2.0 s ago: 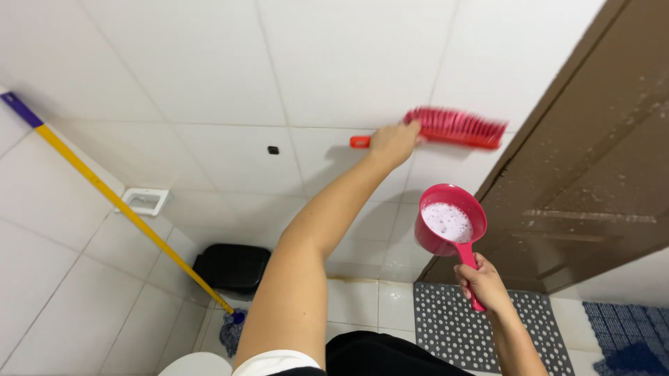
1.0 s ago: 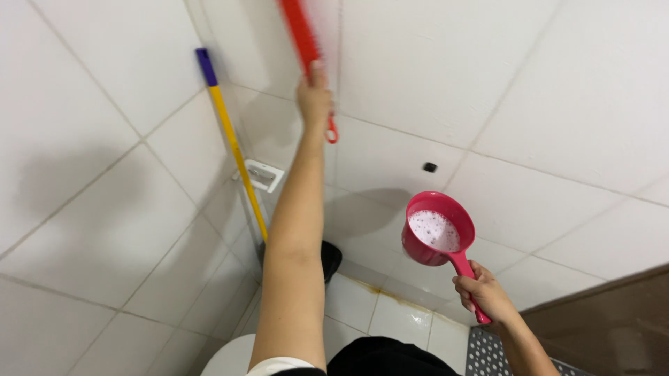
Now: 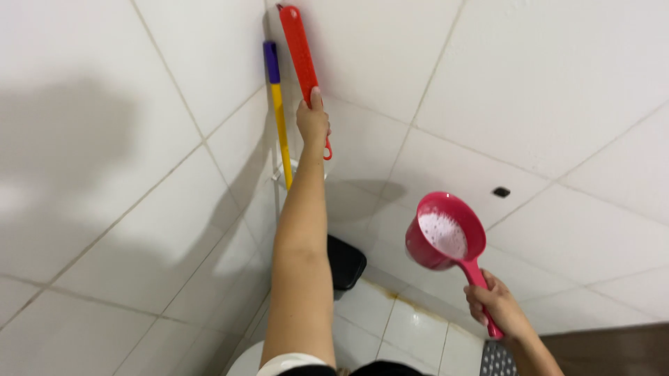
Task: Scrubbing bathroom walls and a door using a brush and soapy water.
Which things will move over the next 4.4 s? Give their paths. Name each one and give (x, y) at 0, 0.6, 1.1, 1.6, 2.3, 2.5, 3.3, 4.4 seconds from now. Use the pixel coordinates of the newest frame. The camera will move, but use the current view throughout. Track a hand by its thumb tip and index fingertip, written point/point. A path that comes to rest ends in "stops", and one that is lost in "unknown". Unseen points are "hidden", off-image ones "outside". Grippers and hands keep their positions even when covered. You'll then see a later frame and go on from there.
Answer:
red hand brush: (306, 75) (394, 34) (432, 98) (511, 116) (488, 303) (498, 320) (513, 270) (569, 302)
pink water dipper: (447, 238) (451, 241) (478, 253) (528, 308) (539, 335) (525, 335) (574, 363) outside
left hand: (322, 86)/(328, 108) (391, 42)/(379, 54) (419, 121)/(409, 125) (499, 141)/(478, 144) (481, 308)/(462, 296) (485, 320)/(477, 308) (509, 274)/(496, 263) (563, 302)/(550, 292)
right hand: (468, 286)/(470, 282) (472, 282)/(468, 274) (500, 298)/(496, 291) (539, 362)/(535, 355) outside outside outside outside

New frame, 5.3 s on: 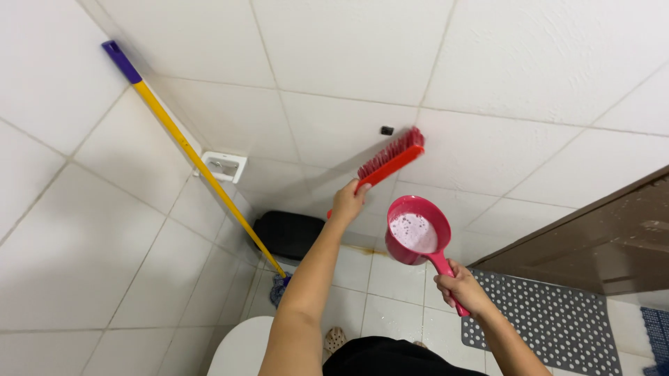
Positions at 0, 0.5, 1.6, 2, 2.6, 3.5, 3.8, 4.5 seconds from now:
red hand brush: (379, 173) (401, 157) (297, 174) (338, 193) (323, 113) (313, 167) (261, 95) (275, 202)
pink water dipper: (419, 237) (432, 232) (404, 216) (383, 215) (379, 213) (392, 227) (382, 228) (336, 201)
left hand: (369, 183)/(363, 189) (381, 164)/(381, 174) (293, 179)/(290, 184) (330, 189)/(320, 189) (313, 128)/(297, 128) (312, 169)/(301, 163) (257, 112)/(246, 107) (274, 210)/(269, 216)
right hand: (437, 277)/(434, 268) (444, 271)/(444, 265) (415, 256)/(416, 250) (398, 253)/(400, 249) (389, 249)/(391, 241) (393, 266)/(397, 261) (388, 264)/(391, 260) (352, 239)/(356, 236)

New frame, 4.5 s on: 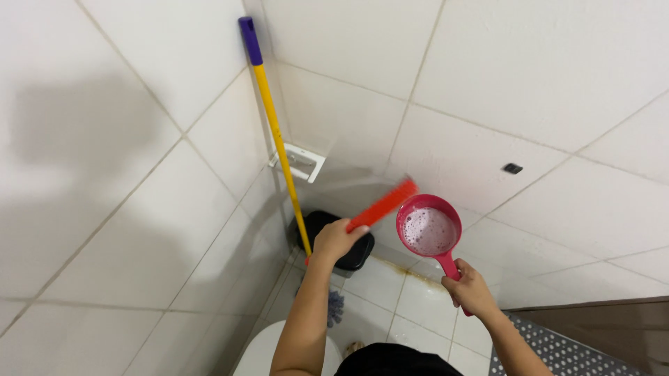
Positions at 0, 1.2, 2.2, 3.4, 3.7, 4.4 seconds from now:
red hand brush: (365, 218) (340, 121) (320, 88) (393, 188) (366, 211) (239, 149)
pink water dipper: (431, 233) (450, 213) (438, 208) (477, 237) (416, 227) (330, 198)
left hand: (364, 228)/(353, 231) (361, 136)/(354, 140) (340, 112)/(318, 109) (401, 195)/(386, 192) (366, 220)/(348, 208) (239, 163)/(213, 170)
right hand: (444, 280)/(447, 276) (477, 262)/(477, 256) (455, 252)/(457, 248) (502, 275)/(502, 271) (447, 260)/(446, 254) (362, 224)/(361, 219)

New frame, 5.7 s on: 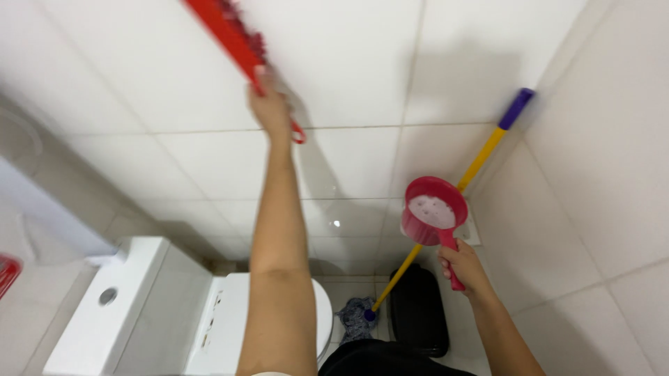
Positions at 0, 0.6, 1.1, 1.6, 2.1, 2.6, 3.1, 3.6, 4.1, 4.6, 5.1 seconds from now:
red hand brush: (245, 57) (295, 100) (388, 213) (423, 143) (423, 190) (420, 183) (357, 165) (281, 154) (281, 328) outside (297, 362)
pink water dipper: (434, 216) (402, 234) (427, 245) (447, 246) (466, 266) (469, 262) (432, 251) (399, 277) (350, 307) (301, 371) (322, 323)
left hand: (282, 67)/(290, 83) (292, 120)/(282, 118) (379, 215)/(372, 208) (412, 155)/(397, 146) (406, 192)/(406, 182) (412, 185)/(407, 175) (341, 176)/(332, 167) (283, 176)/(284, 183) (292, 357)/(282, 347) outside outside
right hand: (439, 249)/(442, 248) (413, 269)/(417, 265) (438, 284)/(439, 276) (452, 284)/(455, 281) (468, 305)/(471, 301) (472, 302)/(475, 298) (439, 292)/(444, 289) (418, 324)/(419, 316) (380, 346)/(380, 335) outside (355, 365)/(350, 350)

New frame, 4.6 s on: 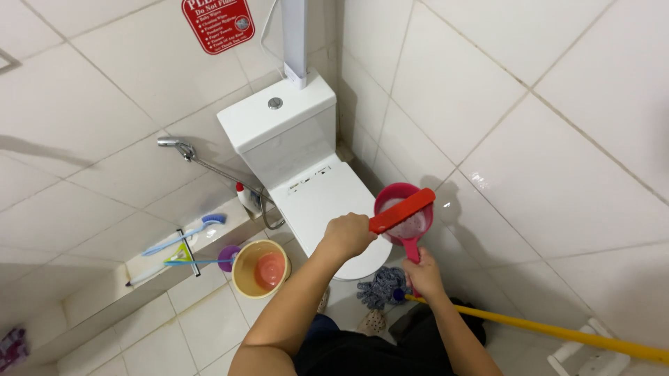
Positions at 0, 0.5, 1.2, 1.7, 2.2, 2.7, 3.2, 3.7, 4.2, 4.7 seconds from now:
red hand brush: (383, 221) (433, 212) (557, 120) (545, 83) outside (461, 110) (425, 148) (390, 114) (412, 37) outside
pink water dipper: (405, 222) (453, 217) (483, 233) (473, 214) (479, 211) (495, 221) (444, 230) (418, 214) (420, 191) (428, 191)
left hand: (382, 238)/(370, 234) (414, 216)/(410, 217) (540, 149)/(521, 144) (524, 105)/(504, 97) (487, 29)/(470, 35) (476, 118)/(471, 128) (440, 146)/(449, 156) (402, 113)/(410, 128) (418, 66)/(412, 69) (466, 26)/(448, 29)
right hand: (405, 262)/(408, 256) (443, 260)/(447, 251) (477, 268)/(481, 268) (473, 249)/(477, 248) (480, 248)/(483, 246) (494, 261)/(496, 262) (439, 265)/(441, 257) (425, 252)/(428, 249) (425, 231)/(428, 228) (429, 227)/(433, 226)

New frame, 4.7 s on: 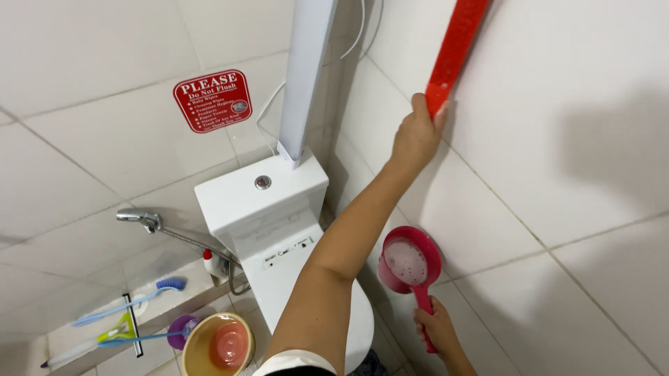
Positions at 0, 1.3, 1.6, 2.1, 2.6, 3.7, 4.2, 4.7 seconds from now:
red hand brush: (447, 71) (347, 166) (363, 201) (354, 233) (357, 236) (346, 166) (357, 161) (392, 181)
pink water dipper: (410, 266) (401, 265) (410, 259) (379, 244) (380, 233) (390, 245) (396, 255) (421, 278)
left hand: (439, 110)/(419, 109) (357, 172)/(354, 181) (363, 209)/(360, 218) (345, 242)/(343, 242) (352, 232)/(343, 238) (352, 174)/(348, 179) (363, 176)/(364, 185) (399, 196)/(401, 203)
right hand: (414, 310)/(417, 307) (410, 309)/(412, 303) (416, 297)/(417, 294) (386, 277)/(388, 271) (392, 268)/(393, 263) (394, 279)/(395, 277) (398, 291)/(400, 289) (418, 314)/(421, 312)

